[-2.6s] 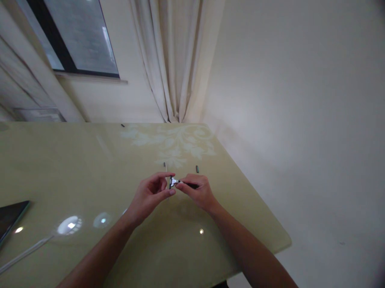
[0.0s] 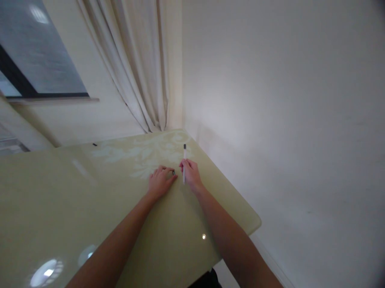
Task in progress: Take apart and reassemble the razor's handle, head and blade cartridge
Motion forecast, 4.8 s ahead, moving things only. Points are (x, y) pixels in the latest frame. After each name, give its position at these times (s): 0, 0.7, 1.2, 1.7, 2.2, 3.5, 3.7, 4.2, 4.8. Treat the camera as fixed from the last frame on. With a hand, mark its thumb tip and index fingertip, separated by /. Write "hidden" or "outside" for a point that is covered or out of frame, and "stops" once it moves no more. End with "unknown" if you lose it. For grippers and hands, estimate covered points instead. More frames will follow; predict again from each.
razor blade cartridge: (174, 172) (149, 192) (154, 194) (155, 197) (155, 199) (140, 188) (142, 189) (145, 191) (151, 195)
white toothbrush with dark bristles: (185, 163) (164, 179) (165, 178) (163, 180) (160, 181) (155, 186) (158, 180) (166, 184) (169, 183)
left hand: (175, 175)/(173, 170) (153, 195)/(147, 187) (155, 196)/(154, 195) (158, 199)/(155, 193) (160, 200)/(159, 188) (149, 192)/(145, 182) (149, 192)/(146, 184) (151, 196)/(148, 186) (157, 201)/(154, 187)
right hand: (182, 159)/(180, 167) (150, 188)/(154, 193) (157, 189)/(161, 192) (154, 193)/(158, 195) (151, 195)/(154, 198) (164, 182)/(154, 177) (166, 180)/(155, 175) (158, 183)/(156, 185) (152, 195)/(156, 197)

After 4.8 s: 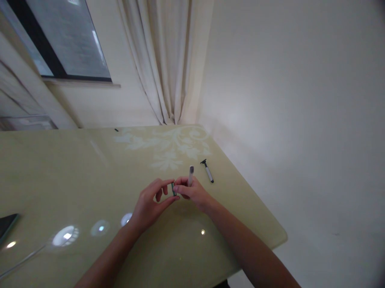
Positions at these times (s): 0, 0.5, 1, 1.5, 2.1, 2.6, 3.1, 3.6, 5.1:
razor blade cartridge: (174, 189) (167, 184) (167, 184) (166, 184) (168, 186) stops
white toothbrush with dark bristles: (190, 179) (185, 180) (180, 182) (179, 183) (180, 180) (178, 181) (180, 180) (179, 179) (179, 184)
left hand: (177, 195)/(174, 181) (170, 189)/(168, 177) (170, 189)/(168, 179) (170, 189)/(167, 178) (172, 190)/(169, 180) stops
right hand: (173, 189)/(175, 191) (177, 184)/(179, 174) (176, 180)/(189, 190) (176, 181)/(184, 192) (176, 178)/(185, 190) (176, 178)/(185, 190) (176, 178)/(187, 188) (175, 179)/(188, 189) (177, 181)/(187, 192)

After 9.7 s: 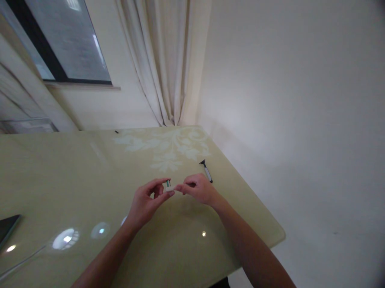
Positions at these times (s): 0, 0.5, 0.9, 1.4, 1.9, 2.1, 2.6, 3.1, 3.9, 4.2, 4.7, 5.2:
razor blade cartridge: (168, 184) (168, 186) (168, 186) (169, 186) (169, 184) (168, 181) (168, 180) (167, 178) stops
white toothbrush with dark bristles: (177, 188) (180, 181) (179, 181) (179, 181) (176, 182) (179, 177) (176, 177) (178, 174) stops
left hand: (172, 191)/(170, 181) (171, 190)/(169, 180) (171, 190)/(169, 180) (172, 191)/(170, 181) (173, 188)/(170, 179) (172, 186)/(169, 177) (172, 183)/(169, 175) stops
right hand: (176, 184)/(184, 194) (176, 180)/(190, 190) (176, 179)/(187, 191) (176, 178)/(186, 190) (175, 179)/(183, 190) (174, 176)/(183, 187) (173, 175)/(185, 185) (176, 173)/(183, 183) (175, 174)/(182, 184) (174, 174)/(181, 184) (174, 175)/(182, 185) (176, 174)/(185, 184)

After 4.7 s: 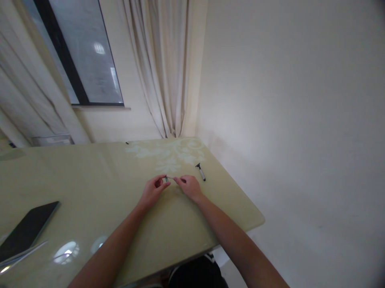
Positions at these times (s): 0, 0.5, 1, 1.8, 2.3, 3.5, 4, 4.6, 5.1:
razor blade cartridge: (167, 179) (166, 178) (166, 179) (166, 179) (167, 179) (188, 172) stops
white toothbrush with dark bristles: (175, 178) (176, 177) (173, 182) (176, 179) (175, 180) (208, 167) (210, 169) stops
left hand: (170, 182)/(168, 177) (170, 182)/(168, 176) (170, 182)/(168, 177) (169, 181)/(167, 177) (170, 181)/(168, 177) (191, 175)/(188, 171) (191, 177)/(188, 173) (189, 176)/(188, 173) (184, 174)/(184, 180)
right hand: (174, 178)/(181, 187) (175, 177)/(183, 186) (173, 180)/(181, 188) (176, 178)/(185, 186) (175, 179)/(183, 187) (209, 168)/(206, 170) (212, 173)/(210, 170) (212, 172)/(209, 170) (202, 164)/(200, 165)

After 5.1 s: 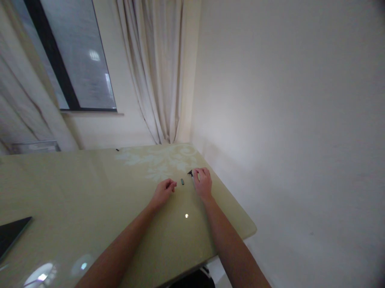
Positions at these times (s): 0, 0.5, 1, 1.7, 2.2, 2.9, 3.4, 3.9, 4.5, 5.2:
black and silver razor handle: (192, 176) (192, 176) (192, 175) (193, 176) (153, 185) (141, 190) stops
razor blade cartridge: (182, 182) (182, 182) (182, 182) (135, 189) (129, 193) (131, 191) hidden hidden hidden (130, 192)
white toothbrush with dark bristles: (204, 177) (205, 180) (205, 180) (205, 180) (205, 180) (205, 180) (197, 176) (153, 185) (157, 190) (157, 190)
left hand: (176, 182)/(176, 188) (166, 193)/(168, 197) (179, 183)/(178, 176) (137, 190)/(136, 188) (131, 194)/(130, 191) (131, 193)/(132, 190) (141, 193)/(141, 187) (144, 199)/(146, 194) (145, 200)/(139, 199) (143, 195)/(139, 203)
right hand: (195, 171)/(193, 171) (163, 193)/(162, 193) (194, 171)/(192, 174) (194, 180)/(191, 176) (156, 188)/(154, 187) (170, 176)/(169, 176) (200, 178)/(197, 176) (157, 187)/(154, 185) (158, 186)/(161, 184) (162, 185)/(161, 186)

